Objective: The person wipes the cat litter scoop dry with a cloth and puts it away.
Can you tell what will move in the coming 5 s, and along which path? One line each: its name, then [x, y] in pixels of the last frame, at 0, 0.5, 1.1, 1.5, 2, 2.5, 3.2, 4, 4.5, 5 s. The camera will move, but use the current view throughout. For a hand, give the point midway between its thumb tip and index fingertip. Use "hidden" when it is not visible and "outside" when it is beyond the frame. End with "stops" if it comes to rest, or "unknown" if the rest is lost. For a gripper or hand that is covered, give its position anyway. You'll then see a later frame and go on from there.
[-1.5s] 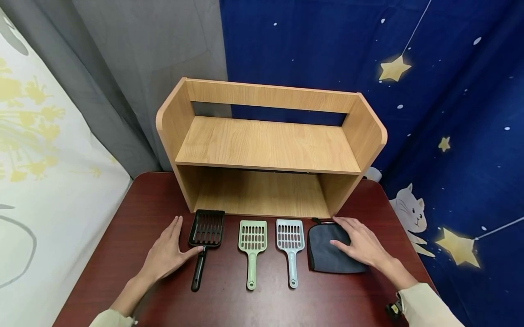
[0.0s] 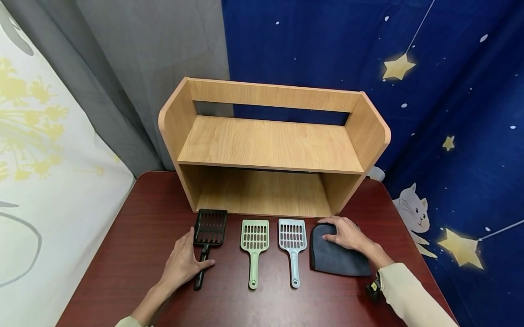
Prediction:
black litter scoop: [209, 236] [208, 236] [210, 235] [210, 236] [208, 228] [218, 219] [248, 218] [260, 222] [272, 220] [265, 217]
dark gray folded cloth: [339, 250] [341, 252] [345, 255] [348, 252] [341, 237] [334, 229] [319, 213] [281, 219] [296, 217] [288, 215]
left hand: [197, 246] [192, 246] [191, 250] [191, 248] [189, 241] [199, 230] [226, 224] [252, 224] [254, 221] [257, 220]
right hand: [316, 230] [319, 231] [329, 231] [334, 227] [337, 214] [338, 211] [323, 199] [264, 214] [283, 208] [268, 207]

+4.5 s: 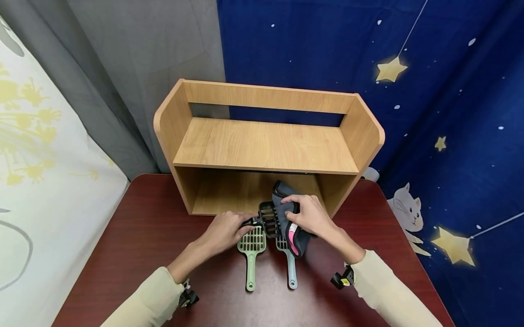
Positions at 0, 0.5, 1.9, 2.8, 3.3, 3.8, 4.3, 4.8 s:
black litter scoop: [269, 221] [261, 219] [265, 221] [279, 233] [273, 229] [282, 234] [271, 227] [271, 219]
dark gray folded cloth: [292, 217] [284, 216] [311, 210] [274, 201] [293, 204] [273, 200] [305, 209] [305, 211]
left hand: [251, 222] [254, 221] [241, 222] [254, 233] [248, 230] [257, 233] [245, 228] [246, 223]
right hand: [279, 209] [265, 208] [310, 197] [281, 200] [297, 199] [279, 199] [308, 197] [309, 196]

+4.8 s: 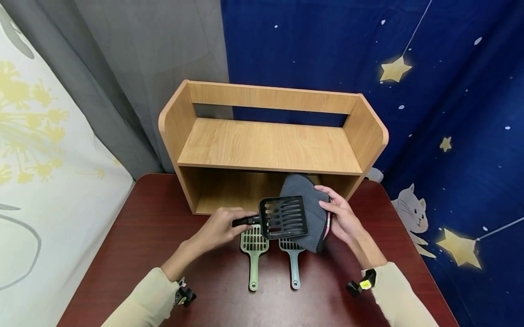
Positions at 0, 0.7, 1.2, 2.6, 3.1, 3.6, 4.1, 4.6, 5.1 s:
black litter scoop: [274, 219] [281, 223] [271, 221] [265, 221] [260, 214] [262, 212] [264, 204] [262, 208] [264, 202]
dark gray folded cloth: [308, 212] [285, 207] [308, 214] [310, 218] [311, 220] [297, 224] [277, 228] [299, 220] [276, 229]
left hand: [249, 222] [255, 225] [246, 224] [242, 225] [236, 222] [242, 224] [248, 221] [243, 222] [249, 219]
right hand: [312, 196] [294, 200] [313, 198] [313, 203] [315, 209] [293, 226] [272, 230] [299, 211] [271, 231]

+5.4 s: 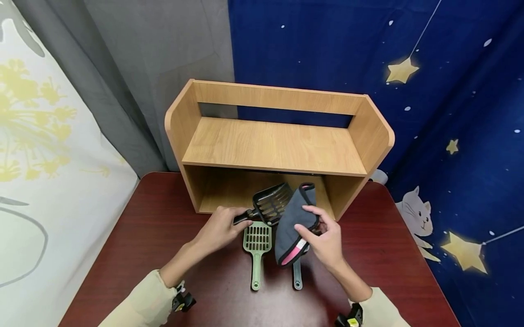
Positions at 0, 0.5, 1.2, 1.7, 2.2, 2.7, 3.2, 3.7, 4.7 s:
black litter scoop: [266, 206] [262, 209] [239, 151] [235, 133] [232, 133] [236, 130] stops
dark gray folded cloth: [295, 224] [316, 220] [341, 231] [349, 235] [350, 235] [348, 235] stops
left hand: [248, 220] [237, 219] [216, 167] [217, 147] [217, 139] [229, 138] [230, 141] [206, 144] [226, 229]
right hand: [296, 218] [321, 209] [344, 218] [352, 222] [354, 222] [352, 223] [350, 224] [351, 224] [346, 229]

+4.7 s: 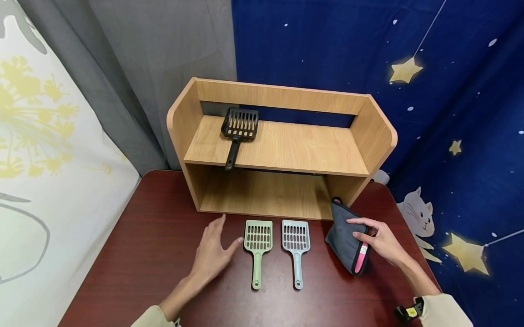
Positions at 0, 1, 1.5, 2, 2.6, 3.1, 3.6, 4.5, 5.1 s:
green litter scoop: [258, 244] [258, 244] [259, 241] [255, 240] [254, 239] [257, 233] [276, 239] [282, 240] [282, 240]
dark gray folded cloth: [347, 238] [346, 239] [346, 239] [346, 237] [342, 235] [331, 223] [311, 212] [296, 213] [286, 210]
left hand: [227, 228] [253, 243] [248, 242] [241, 246] [237, 248] [240, 239] [258, 241] [263, 240] [263, 240]
right hand: [347, 229] [343, 231] [342, 232] [342, 229] [340, 225] [335, 218] [315, 206] [302, 211] [291, 208]

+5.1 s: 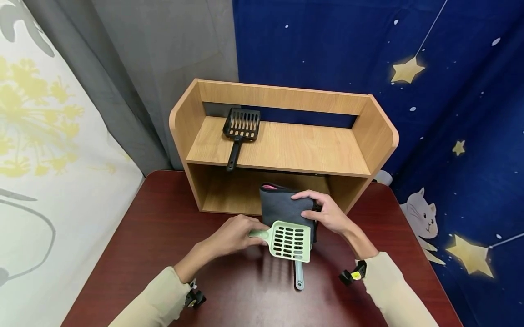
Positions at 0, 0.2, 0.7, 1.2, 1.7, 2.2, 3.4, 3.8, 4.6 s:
green litter scoop: [282, 240] [284, 241] [273, 230] [275, 226] [271, 225] [278, 222] [278, 222] [277, 220] [286, 220]
dark gray folded cloth: [287, 210] [280, 208] [310, 215] [313, 217] [290, 218] [302, 219] [310, 217] [313, 215] [311, 211]
left hand: [264, 240] [265, 240] [254, 232] [257, 228] [265, 226] [264, 225] [261, 224] [259, 223] [265, 222]
right hand: [292, 208] [287, 209] [313, 207] [308, 204] [277, 217] [290, 214] [305, 209] [310, 205] [314, 196]

